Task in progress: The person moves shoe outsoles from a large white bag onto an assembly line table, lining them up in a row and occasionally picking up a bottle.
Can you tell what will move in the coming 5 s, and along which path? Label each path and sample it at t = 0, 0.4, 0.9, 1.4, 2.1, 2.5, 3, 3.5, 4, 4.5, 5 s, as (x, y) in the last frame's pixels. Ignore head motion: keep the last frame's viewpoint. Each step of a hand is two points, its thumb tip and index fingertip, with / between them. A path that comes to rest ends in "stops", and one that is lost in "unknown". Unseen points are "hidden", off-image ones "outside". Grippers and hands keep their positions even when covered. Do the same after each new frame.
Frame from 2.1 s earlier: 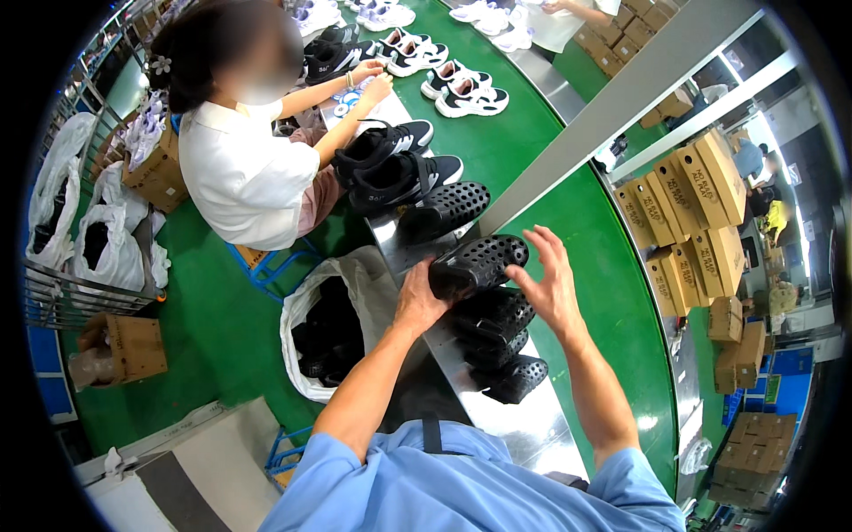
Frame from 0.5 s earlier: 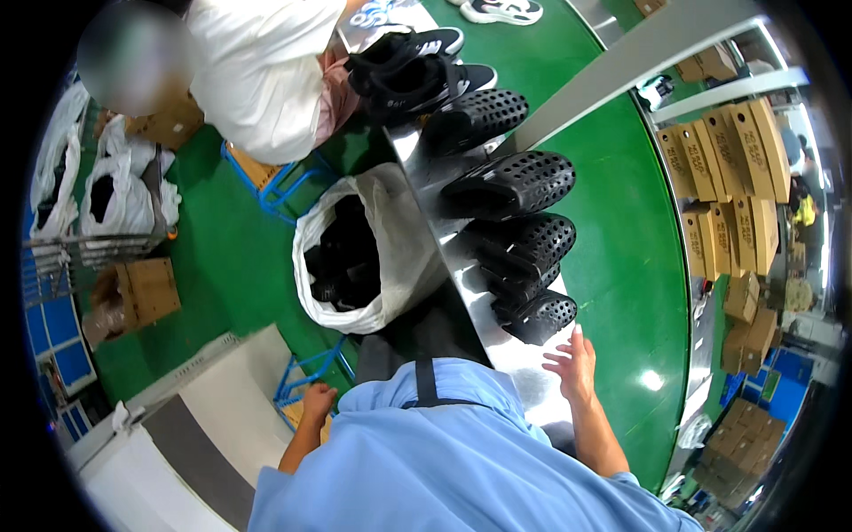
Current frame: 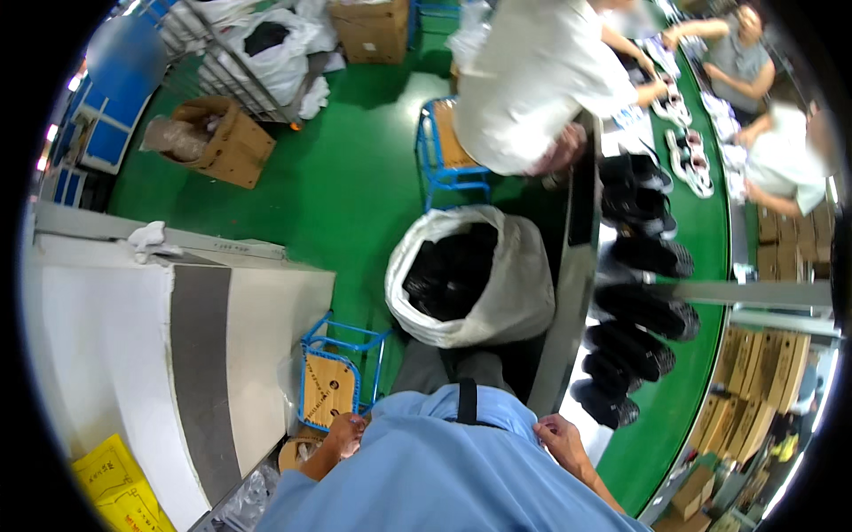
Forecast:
left hand: (361, 422)/(362, 427) (351, 369)/(347, 366) (352, 212)/(351, 212) (303, 111)/(301, 113) outside outside outside outside outside stops
right hand: (535, 428)/(538, 426) (458, 359)/(471, 350) (355, 207)/(362, 209) (369, 67)/(377, 72) outside outside outside outside outside outside outside

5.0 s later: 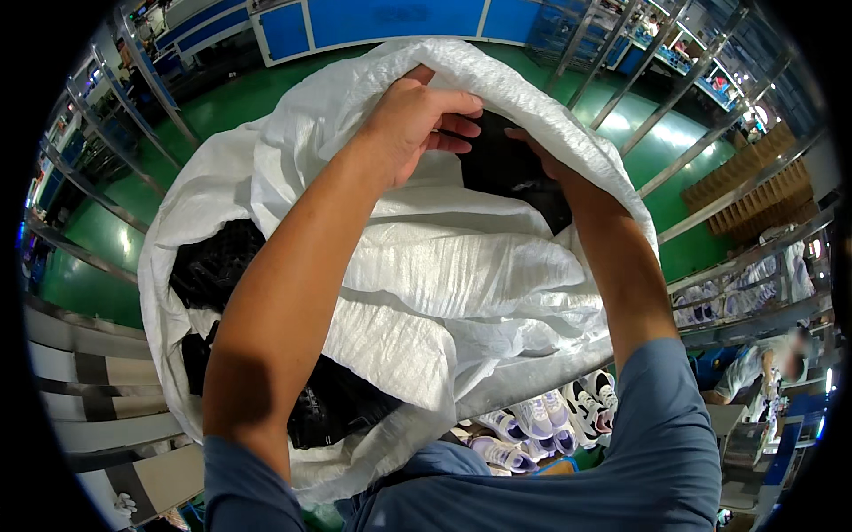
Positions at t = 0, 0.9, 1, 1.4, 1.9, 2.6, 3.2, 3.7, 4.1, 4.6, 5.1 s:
black perforated shoe insert stack: hidden (520, 83) (517, 84) (522, 105) (531, 119) (460, 215) (454, 290) outside outside outside hidden
black perforated shoe insert stack: hidden hidden hidden hidden hidden hidden hidden (475, 333) (295, 529) outside outside
large white woven sack: (453, 206) (465, 209) (462, 210) (475, 214) (465, 200) (481, 232) (475, 214) (435, 242) (435, 242) hidden hidden
left hand: (480, 102)/(475, 93) (506, 100)/(468, 67) (507, 93)/(471, 68) (520, 121)/(481, 94) (535, 133)/(479, 131) (427, 142)/(428, 149) (418, 285)/(438, 222) outside/(231, 449) outside outside outside
right hand: (525, 108)/(525, 96) (554, 143)/(548, 148) (567, 181)/(568, 185) (607, 210)/(612, 213) (589, 176)/(594, 179) (607, 193)/(609, 196) (612, 174)/(585, 180) (546, 290)/(497, 293) (286, 523)/(283, 519) outside outside

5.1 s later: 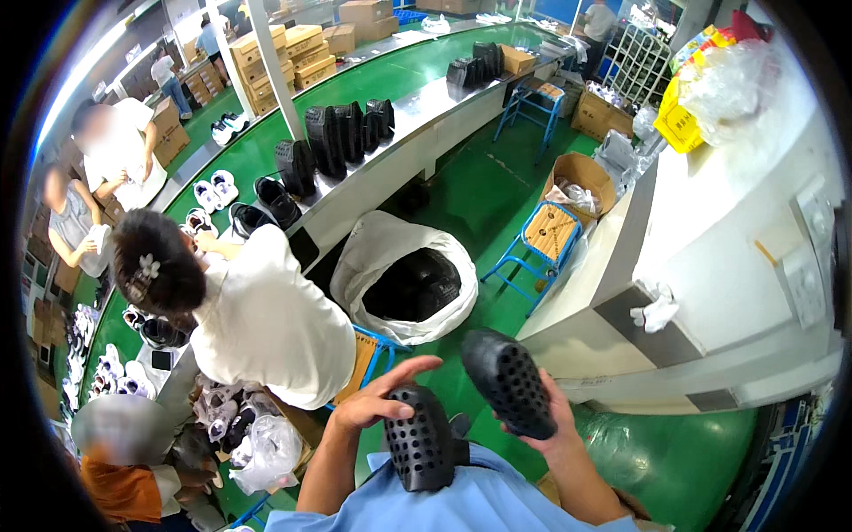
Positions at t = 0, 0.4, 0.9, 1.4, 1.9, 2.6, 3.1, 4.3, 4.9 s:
black perforated shoe insert stack: (419, 436) (431, 296) (422, 201) (456, 92) (437, 100) (423, 87) stops
black perforated shoe insert stack: (509, 383) (483, 291) (515, 198) (517, 134) (513, 99) (495, 78) (502, 25) (493, 51) (493, 50)
left hand: (409, 418)/(434, 361) (418, 282)/(440, 243) (392, 192)/(411, 194) (442, 93)/(441, 99) (423, 98)/(423, 101) (459, 61)/(450, 64) (491, 15)/(492, 18) (479, 34)/(478, 51) (476, 34)/(481, 51)
right hand: (544, 371)/(513, 373) (511, 274)/(483, 281) (535, 185)/(513, 188) (531, 124)/(517, 126) (524, 90)/(510, 93) (507, 69)/(495, 72) (518, 26)/(508, 34) (503, 46)/(508, 54) (498, 54)/(504, 51)

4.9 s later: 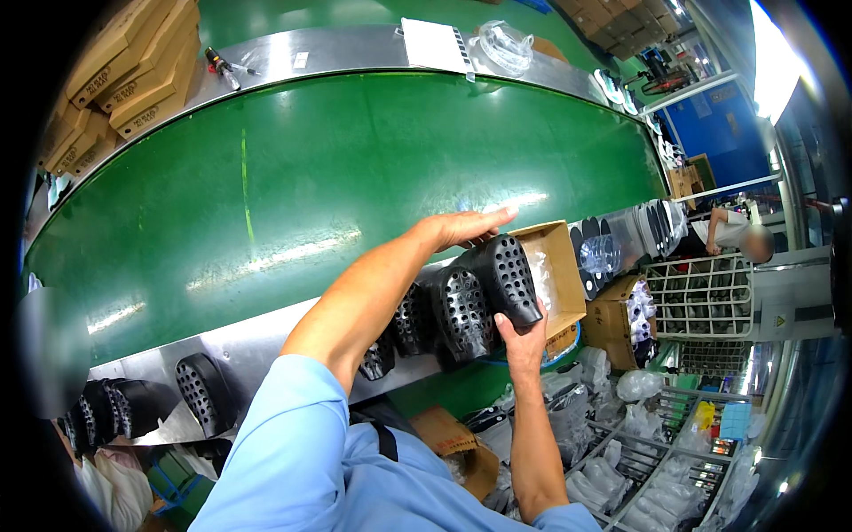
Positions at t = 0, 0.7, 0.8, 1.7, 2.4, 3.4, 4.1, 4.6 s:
black perforated shoe insert stack: (205, 392) (205, 392) (205, 392) (215, 391) (181, 463) hidden (67, 414) (69, 414)
left hand: (514, 212)/(495, 234) (428, 297)/(416, 279) (352, 355)/(347, 338) (242, 412)/(200, 401) (212, 468)/(185, 470) unknown
right hand: (501, 317)/(532, 294) (508, 372)/(536, 351) (489, 379)/(514, 358) (204, 358)/(212, 353) (183, 388)/(199, 394) (71, 363)/(76, 354) unknown

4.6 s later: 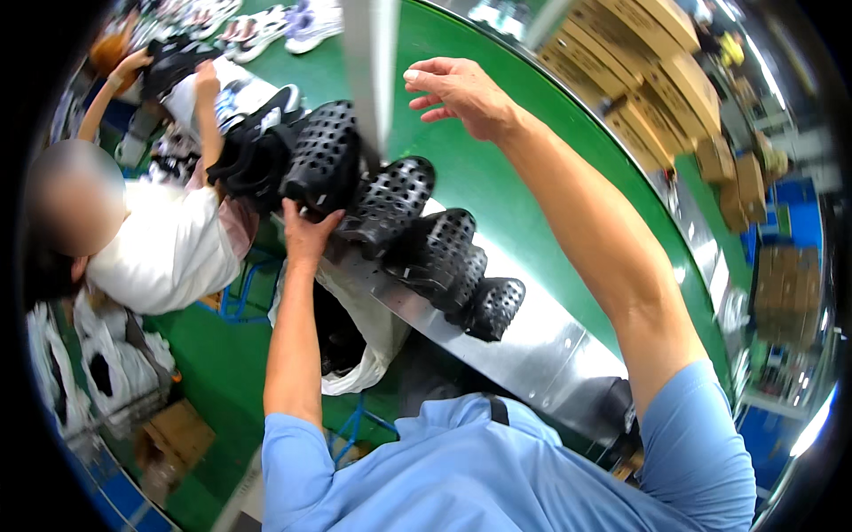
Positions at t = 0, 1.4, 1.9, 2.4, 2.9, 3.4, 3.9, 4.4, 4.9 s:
black perforated shoe insert stack: (321, 153) hidden hidden hidden hidden (335, 175) stops
left hand: (345, 210)/(309, 190) (545, 435)/(558, 407) (583, 430)/(601, 410) (346, 451)/(347, 456) (392, 480)/(391, 476) (368, 481)/(369, 483) (372, 486)/(378, 489) (360, 477)/(366, 478) (233, 405)/(236, 404)
right hand: (416, 78)/(415, 79) (549, 478)/(547, 474) (497, 496)/(494, 494) (525, 484)/(522, 483) (526, 471)/(523, 469) (501, 458)/(498, 457) (443, 395)/(444, 392) (377, 391)/(379, 387) (287, 358)/(293, 359)

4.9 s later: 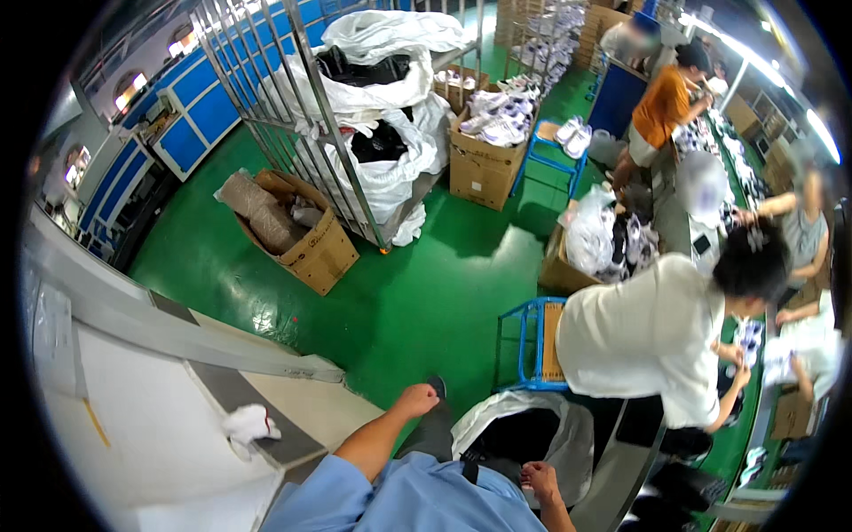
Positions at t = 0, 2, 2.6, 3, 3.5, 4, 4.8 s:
left hand: (436, 402)/(431, 399) (483, 199)/(486, 203) (465, 179)/(464, 185) (468, 182)/(470, 185) (475, 187)/(476, 193) (451, 178)/(458, 184) (401, 175)/(405, 174)
right hand: (523, 464)/(520, 467) (404, 177)/(387, 173) (396, 171)/(397, 168) (399, 184)/(395, 181) (405, 178)/(401, 179) (412, 185)/(407, 181) (423, 162)/(409, 163)

